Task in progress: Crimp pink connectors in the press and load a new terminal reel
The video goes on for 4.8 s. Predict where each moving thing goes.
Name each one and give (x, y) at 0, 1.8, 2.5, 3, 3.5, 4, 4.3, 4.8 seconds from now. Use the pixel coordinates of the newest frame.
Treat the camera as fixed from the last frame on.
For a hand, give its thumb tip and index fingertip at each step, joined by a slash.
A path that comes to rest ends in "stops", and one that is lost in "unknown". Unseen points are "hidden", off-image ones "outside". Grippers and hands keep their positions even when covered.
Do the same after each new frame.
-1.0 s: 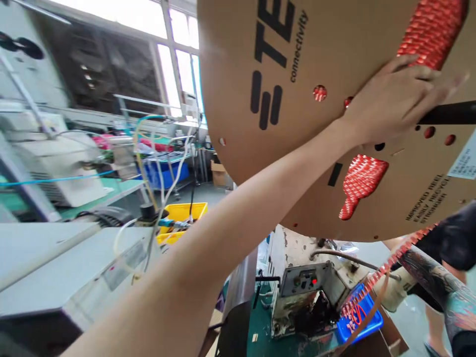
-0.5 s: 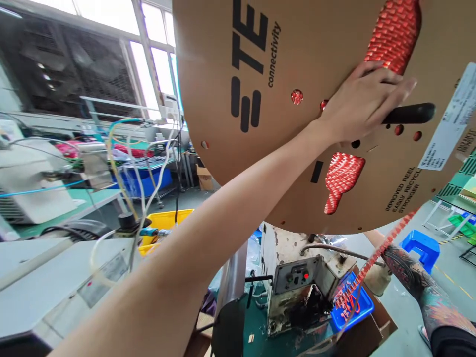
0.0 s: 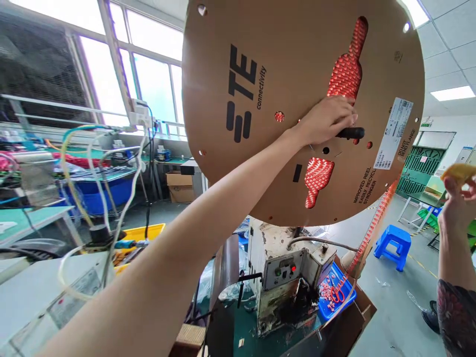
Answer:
strip of pink connectors: (370, 233) (370, 233) (387, 235) (349, 250) (303, 305) (242, 264) (249, 240) (236, 257)
brown paper interleaf tape: (361, 268) hidden (399, 237) (362, 254) (331, 291) (294, 287) (295, 234) (264, 258)
left hand: (353, 116)/(351, 129) (343, 151)/(356, 123) (302, 325)/(299, 341) (348, 309)/(345, 288) outside outside (223, 298)/(215, 286) (215, 330)/(214, 324)

